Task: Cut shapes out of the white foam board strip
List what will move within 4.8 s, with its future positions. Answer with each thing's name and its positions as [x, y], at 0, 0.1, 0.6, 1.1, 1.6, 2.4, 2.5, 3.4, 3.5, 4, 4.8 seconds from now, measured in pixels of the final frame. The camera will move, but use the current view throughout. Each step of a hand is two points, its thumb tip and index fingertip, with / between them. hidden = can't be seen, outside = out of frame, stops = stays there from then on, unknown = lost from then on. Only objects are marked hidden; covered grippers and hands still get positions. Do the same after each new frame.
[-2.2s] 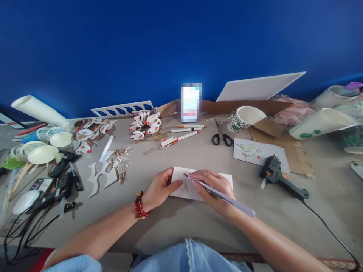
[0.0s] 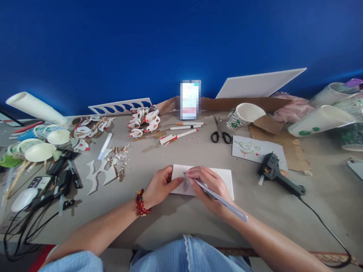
white foam board strip: [202, 182] [202, 182] [203, 183] [204, 184] [203, 185] [203, 190] [203, 190] [203, 196] stops
left hand: [186, 177]/[184, 174] [185, 177]/[185, 174] [184, 178]/[185, 175] [185, 180]/[185, 177] [184, 180]/[185, 177] [188, 182]/[186, 179] [188, 181]/[186, 179] [187, 180]/[185, 181] stops

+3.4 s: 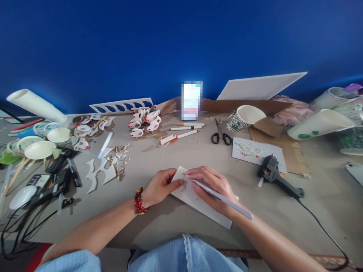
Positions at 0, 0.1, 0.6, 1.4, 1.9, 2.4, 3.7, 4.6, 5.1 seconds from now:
left hand: [187, 181]/[185, 182] [188, 181]/[186, 181] [188, 181]/[187, 182] [186, 182]/[185, 184] [186, 182]/[184, 185] [186, 182]/[183, 185] [186, 183]/[179, 186] [188, 182]/[184, 183] [187, 182]/[181, 185]

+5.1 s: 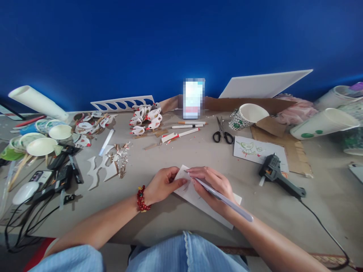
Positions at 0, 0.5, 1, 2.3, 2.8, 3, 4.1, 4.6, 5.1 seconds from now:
white foam board strip: [205, 196] [205, 196] [205, 195] [206, 197] [205, 198] [204, 196] [201, 194] [196, 189] [183, 196]
lavender craft knife: [220, 196] [219, 196] [220, 194] [220, 195] [218, 197] [219, 196] [223, 186] [220, 185] [222, 183]
left hand: [188, 180]/[181, 183] [187, 180]/[182, 183] [188, 181]/[186, 181] [189, 180]/[186, 183] [190, 180]/[185, 182] [189, 179]/[185, 181] [185, 174]/[181, 173] [180, 170]/[177, 161] [180, 169]/[177, 153]
right hand: [195, 180]/[189, 179] [195, 180]/[188, 178] [196, 180]/[190, 178] [194, 181]/[189, 180] [194, 181]/[188, 181] [195, 181]/[189, 181] [201, 169]/[194, 165] [199, 170]/[200, 160] [198, 172]/[200, 159]

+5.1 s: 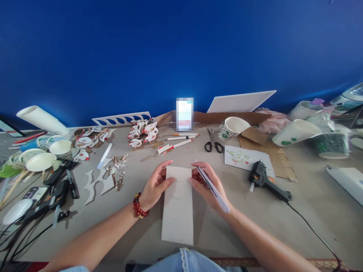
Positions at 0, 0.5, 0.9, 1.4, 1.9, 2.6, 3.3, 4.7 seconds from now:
white foam board strip: [178, 204] [167, 206] [171, 208] [168, 207] [169, 212] [172, 209] [177, 208] [201, 177]
lavender craft knife: [213, 189] [210, 190] [211, 190] [209, 190] [211, 193] [212, 190] [210, 188] [213, 203]
left hand: [174, 178]/[172, 163] [173, 178]/[175, 167] [177, 181]/[174, 177] [176, 179]/[173, 177] [177, 184]/[177, 181] [176, 182]/[178, 179] [174, 180]/[172, 183] [177, 180]/[175, 186]
right hand: [191, 180]/[192, 167] [189, 184]/[189, 170] [189, 182]/[189, 169] [188, 182]/[188, 170] [189, 185]/[188, 172] [191, 181]/[190, 170] [190, 181]/[191, 169] [192, 190]/[186, 185]

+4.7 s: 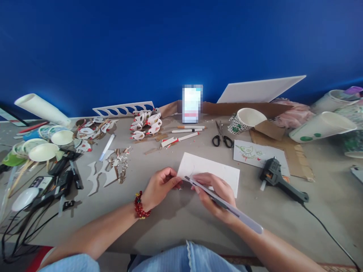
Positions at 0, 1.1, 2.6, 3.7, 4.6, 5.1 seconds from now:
lavender craft knife: [223, 204] [217, 207] [216, 208] [219, 202] stops
right hand: [199, 188]/[192, 182] [196, 187]/[185, 179] [194, 188]/[186, 185] stops

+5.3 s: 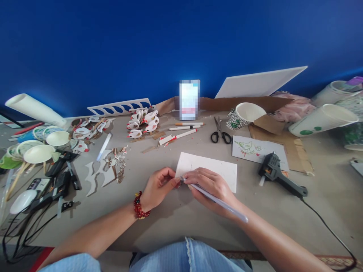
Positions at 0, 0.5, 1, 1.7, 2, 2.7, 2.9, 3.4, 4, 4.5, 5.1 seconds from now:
white foam board strip: [206, 171] [207, 171] [204, 167] [204, 164] stops

